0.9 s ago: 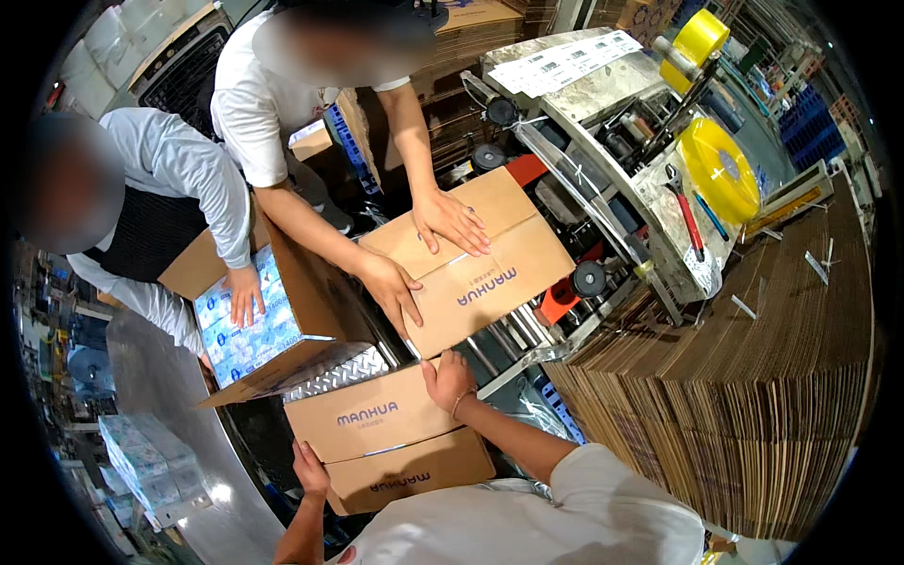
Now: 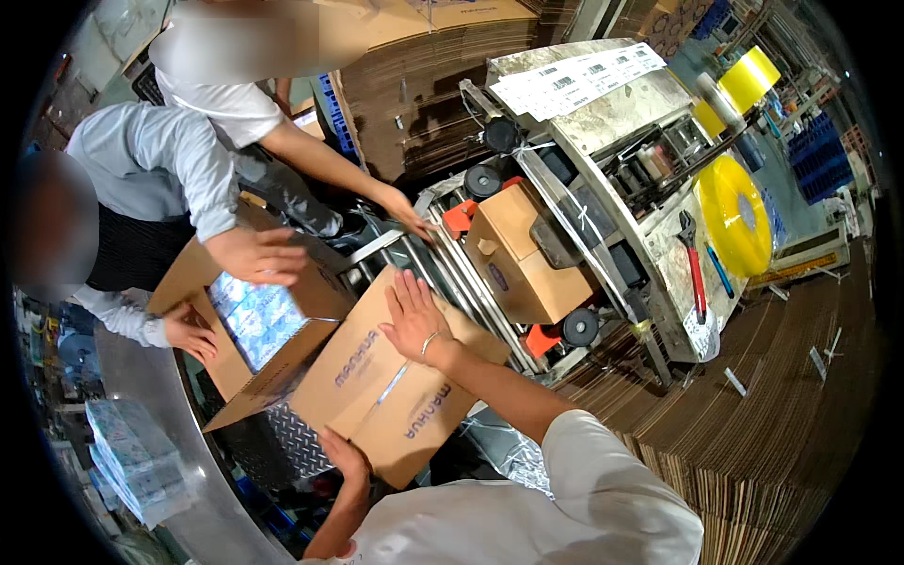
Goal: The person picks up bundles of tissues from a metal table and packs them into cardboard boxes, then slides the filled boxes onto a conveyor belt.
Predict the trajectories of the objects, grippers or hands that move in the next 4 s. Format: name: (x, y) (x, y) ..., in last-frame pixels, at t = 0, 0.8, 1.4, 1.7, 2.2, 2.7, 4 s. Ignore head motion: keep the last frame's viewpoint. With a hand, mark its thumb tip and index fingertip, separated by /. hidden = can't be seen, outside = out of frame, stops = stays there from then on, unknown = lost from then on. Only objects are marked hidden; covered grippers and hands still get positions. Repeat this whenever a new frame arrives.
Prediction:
filled brown MANHUA cardboard box: (398, 376) (449, 324) (466, 308) (489, 288) (523, 310) (523, 310) hidden
left hand: (324, 429)/(323, 422) (351, 375)/(348, 367) (362, 348)/(352, 341) (417, 302)/(404, 292) (358, 491)/(356, 485) (344, 448)/(345, 444) outside/(205, 560)
right hand: (384, 325)/(392, 286) (439, 277)/(448, 244) (463, 257)/(472, 226) (443, 312)/(448, 283) (537, 496)/(539, 486) unknown

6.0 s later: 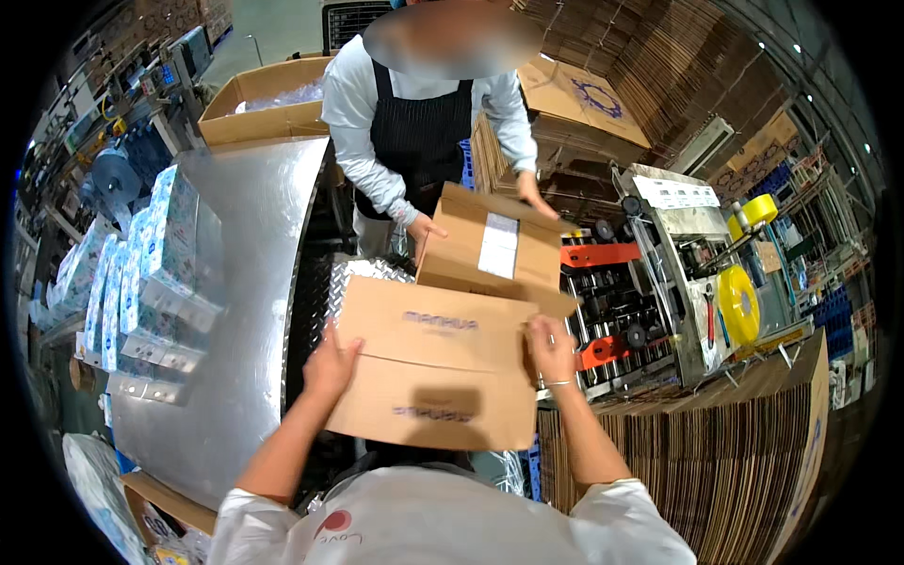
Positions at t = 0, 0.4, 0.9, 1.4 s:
empty foldable MANHUA cardboard box: (438, 363) (390, 364) (425, 383) (444, 371)
left hand: (354, 344)/(323, 318) (274, 321)/(281, 323) (360, 352)/(350, 313) (384, 394)/(354, 359)
right hand: (531, 332)/(529, 327) (507, 397)/(491, 408) (399, 424)/(406, 401) (560, 369)/(560, 359)

